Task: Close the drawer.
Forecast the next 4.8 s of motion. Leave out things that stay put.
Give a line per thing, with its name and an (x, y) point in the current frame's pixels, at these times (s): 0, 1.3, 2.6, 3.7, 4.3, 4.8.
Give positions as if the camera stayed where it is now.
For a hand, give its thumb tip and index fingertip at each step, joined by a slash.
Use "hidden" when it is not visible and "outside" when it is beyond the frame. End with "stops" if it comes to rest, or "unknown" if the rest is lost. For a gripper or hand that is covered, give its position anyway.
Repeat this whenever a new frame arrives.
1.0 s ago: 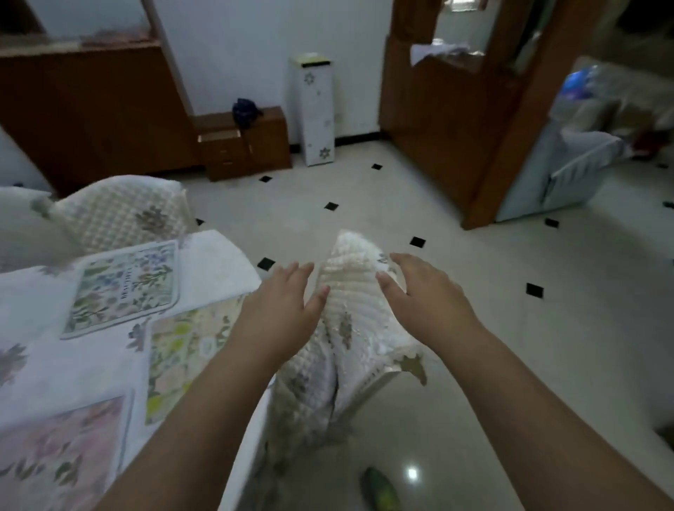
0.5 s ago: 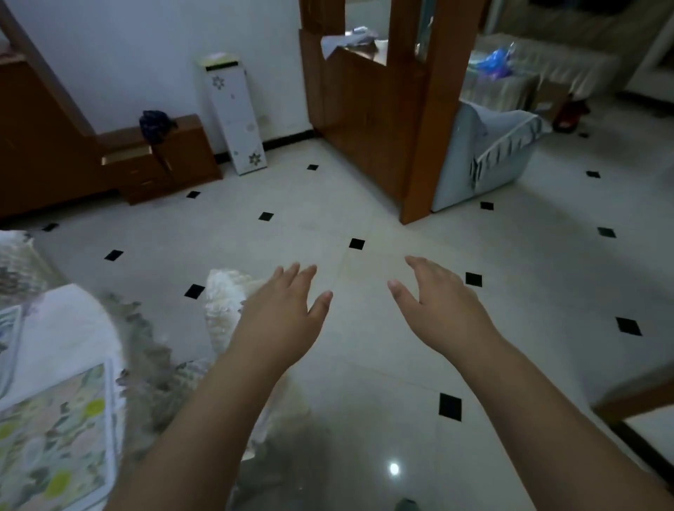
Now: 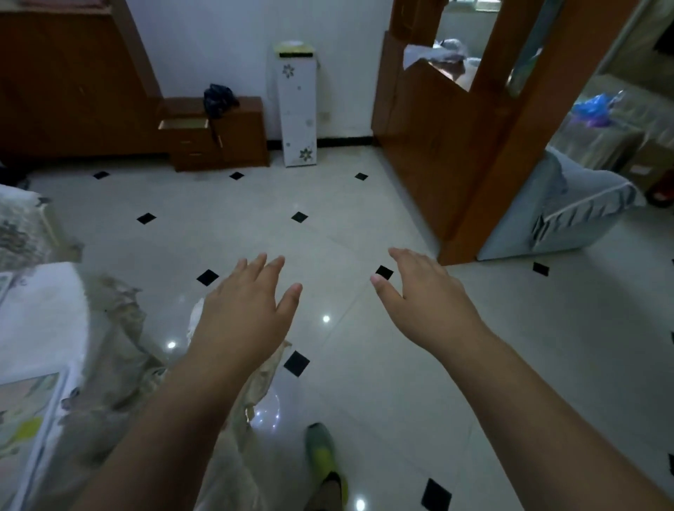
left hand: (296, 283)/(279, 252) (211, 73)/(196, 71) (141, 51)/(136, 52) (151, 119)/(163, 125) (172, 129)/(168, 125) (174, 127)/(168, 121)
right hand: (377, 274)/(393, 247) (241, 67)/(242, 63) (165, 59)/(170, 59) (197, 120)/(195, 122) (184, 123)/(195, 122) (183, 121)/(196, 120)

